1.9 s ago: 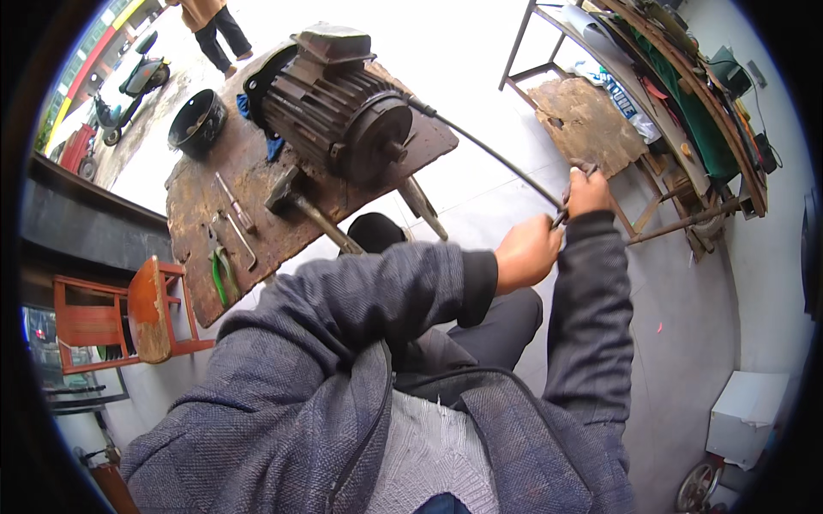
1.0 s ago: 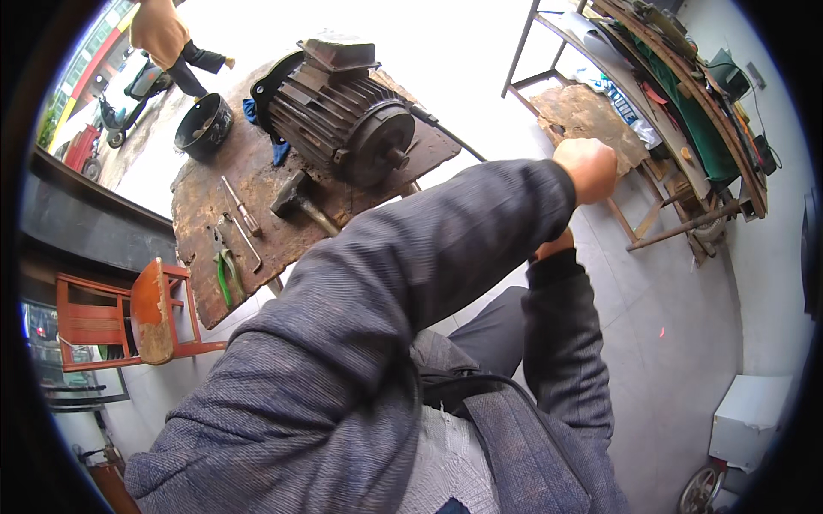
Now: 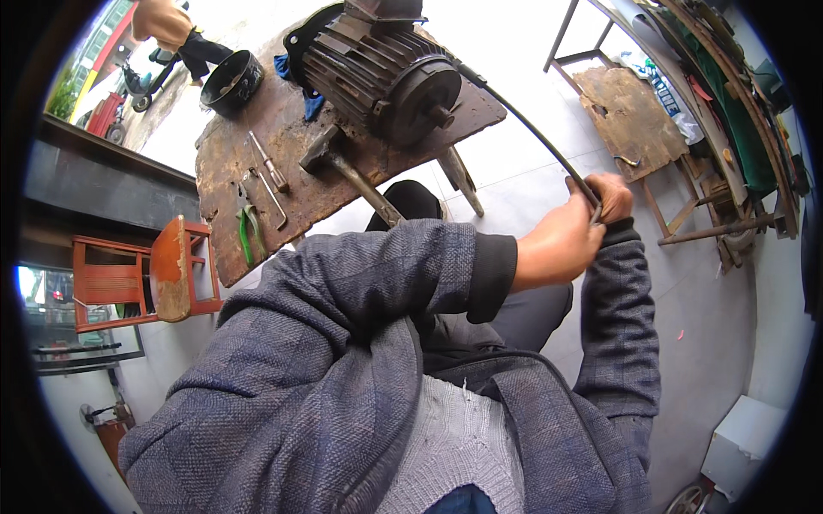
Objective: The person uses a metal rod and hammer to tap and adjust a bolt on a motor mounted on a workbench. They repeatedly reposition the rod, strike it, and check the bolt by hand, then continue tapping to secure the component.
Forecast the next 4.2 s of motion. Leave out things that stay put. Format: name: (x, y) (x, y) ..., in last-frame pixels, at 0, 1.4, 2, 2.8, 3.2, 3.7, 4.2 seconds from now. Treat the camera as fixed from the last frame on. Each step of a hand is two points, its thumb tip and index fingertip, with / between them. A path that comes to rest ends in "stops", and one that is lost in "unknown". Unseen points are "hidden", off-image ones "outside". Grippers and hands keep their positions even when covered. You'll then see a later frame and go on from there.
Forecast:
T-handle socket wrench: (544, 141) (552, 170) (541, 148) (556, 162) (536, 150) (537, 145) (535, 161)
finned electric motor: (379, 75) (379, 75) (370, 77) (365, 87) (360, 87) (355, 83) (362, 84)
left hand: (600, 227)/(591, 217) (453, 21)/(453, 15) (400, 12)/(389, 7) (397, 12)/(381, 14) (393, 9)/(379, 12) (393, 7)/(376, 11) (399, 12)/(380, 11)
right hand: (572, 184)/(585, 187) (610, 216)/(602, 197) (606, 182)/(592, 176) (623, 212)/(601, 219) (599, 205)/(590, 201) (597, 192)/(588, 207) (567, 206)/(557, 224)

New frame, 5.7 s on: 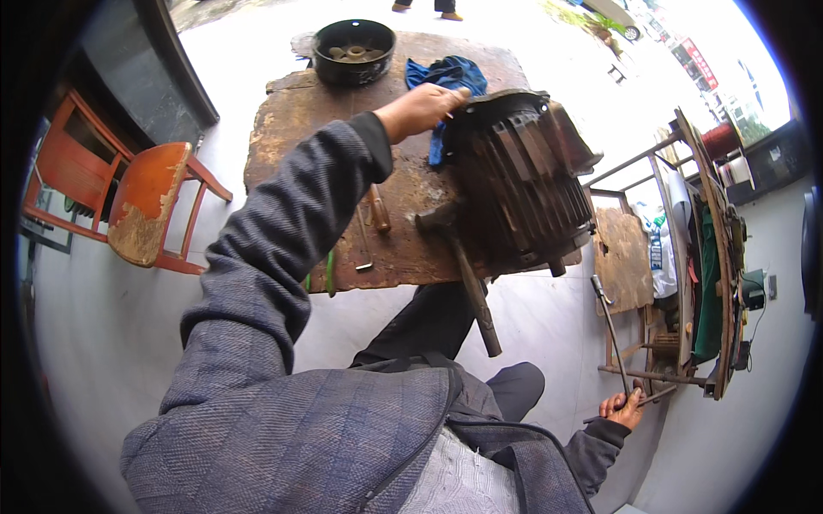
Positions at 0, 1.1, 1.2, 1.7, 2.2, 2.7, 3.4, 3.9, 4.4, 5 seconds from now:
T-handle socket wrench: (613, 341) (589, 360) (586, 361) (589, 365) (566, 357) (552, 353) (550, 322) (663, 325) (620, 336) (573, 239)
finned electric motor: (525, 177) (500, 169) (501, 167) (520, 183) stops
small metal bolt: hidden hidden hidden hidden hidden (349, 178) (349, 178) (351, 176) (344, 171) (348, 201)
left hand: (472, 93)/(468, 113) (461, 90)/(439, 73) (468, 92)/(441, 62) (507, 229)/(522, 178) (504, 254)/(545, 203) (381, 156)/(365, 101) (328, 176)/(326, 158) (343, 182)/(346, 168) (334, 171)/(334, 164) (336, 183)/(337, 180)
right hand: (639, 391)/(638, 381) (609, 404)/(606, 396) (605, 406)/(602, 397) (597, 414)/(595, 404) (584, 408)/(584, 395) (590, 410)/(590, 396) (600, 382)/(596, 366) (669, 409)/(673, 389) (633, 382)/(632, 370) (594, 266)/(588, 260)

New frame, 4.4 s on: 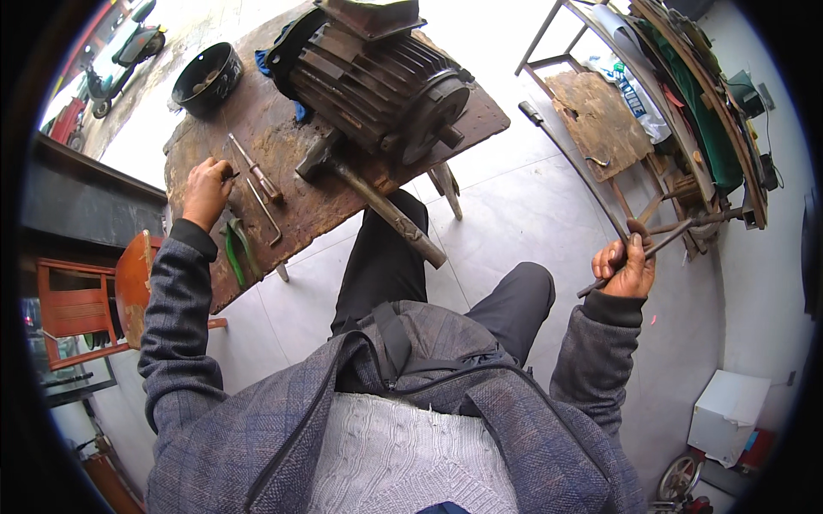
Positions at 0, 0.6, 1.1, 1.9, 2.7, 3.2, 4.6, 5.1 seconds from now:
T-handle socket wrench: (585, 182) (493, 108) (471, 115) (491, 116) stops
finned electric motor: (373, 82) (373, 82) (373, 82) (373, 82) (373, 82) (373, 82) (416, 84) (418, 85)
small metal bolt: (231, 175) (226, 197) (287, 192) (396, 199) (409, 212) (416, 161) (447, 117) (440, 119)
left hand: (230, 179)/(227, 174) (217, 190)/(221, 186) (271, 198)/(278, 191) (367, 201)/(374, 189) (381, 217)/(384, 203) (324, 186)/(319, 145) (450, 20)/outside (444, 19)/outside
right hand: (638, 235)/(630, 221) (531, 123)/(523, 121) (484, 132)/(506, 135) (487, 180)/(508, 154) (420, 223)/(423, 207) (424, 174)/(431, 161) (448, 136)/(455, 122) (440, 134)/(449, 123)

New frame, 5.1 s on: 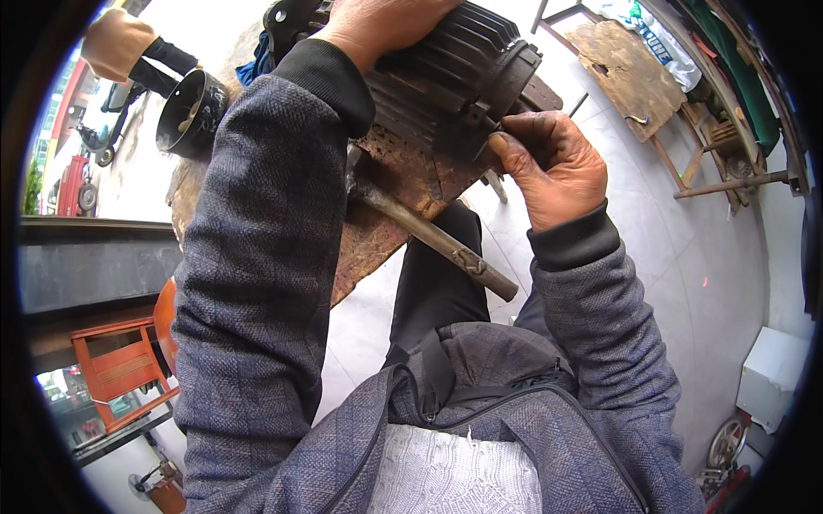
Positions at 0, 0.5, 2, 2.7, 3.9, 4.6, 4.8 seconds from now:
small metal bolt: (492, 123) (476, 131) (479, 134) (476, 133) (479, 131) stops
right hand: (496, 144)/(505, 127) (486, 137)/(493, 133) (488, 123)/(481, 164) (485, 123)/(471, 175) (482, 124)/(479, 170) (478, 138)/(482, 167) (479, 153)/(494, 150)

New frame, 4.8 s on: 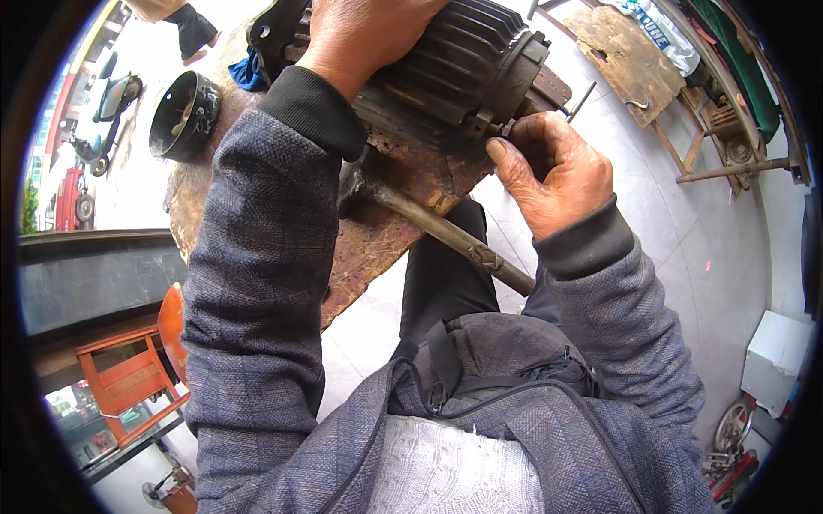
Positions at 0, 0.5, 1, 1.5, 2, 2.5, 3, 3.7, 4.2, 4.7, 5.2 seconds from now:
finned electric motor: (441, 68) (442, 65) (442, 65) (439, 66) (438, 67) (439, 66) (438, 67) (440, 64) (438, 65) (431, 67) (404, 55)
left hand: outside outside outside outside outside outside outside outside outside outside (256, 208)/(196, 180)
right hand: (496, 147)/(510, 144) (511, 154)/(522, 128) (503, 149)/(512, 128) (505, 149)/(517, 134) (502, 152)/(513, 132) (508, 117)/(498, 149) (500, 131)/(503, 155) (496, 115)/(495, 160) (500, 115)/(490, 161) (591, 185)/(579, 202) (597, 218)/(588, 216)

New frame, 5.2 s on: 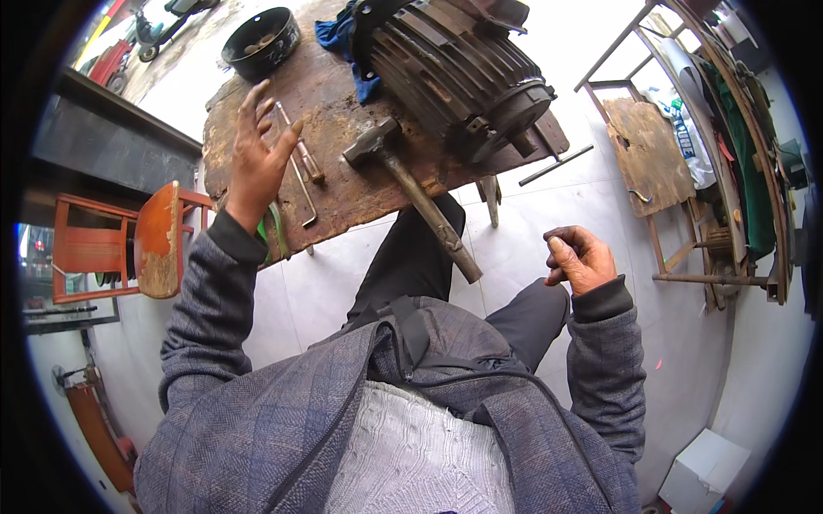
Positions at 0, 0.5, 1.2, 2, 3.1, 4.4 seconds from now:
T-handle socket wrench: (545, 143) (545, 143) (535, 135) (616, 226) (603, 177) (605, 177)
left hand: (300, 127)/(268, 85) (252, 169)/(236, 144) (351, 180)/(335, 111) (611, 161)/(610, 173) (586, 133)/(592, 148) (586, 133)/(595, 136)
right hand: (552, 239)/(546, 240) (514, 242)/(516, 231) (556, 149)/(554, 154) (635, 288)/(625, 258) (636, 238)/(630, 235) (648, 243)/(641, 213)

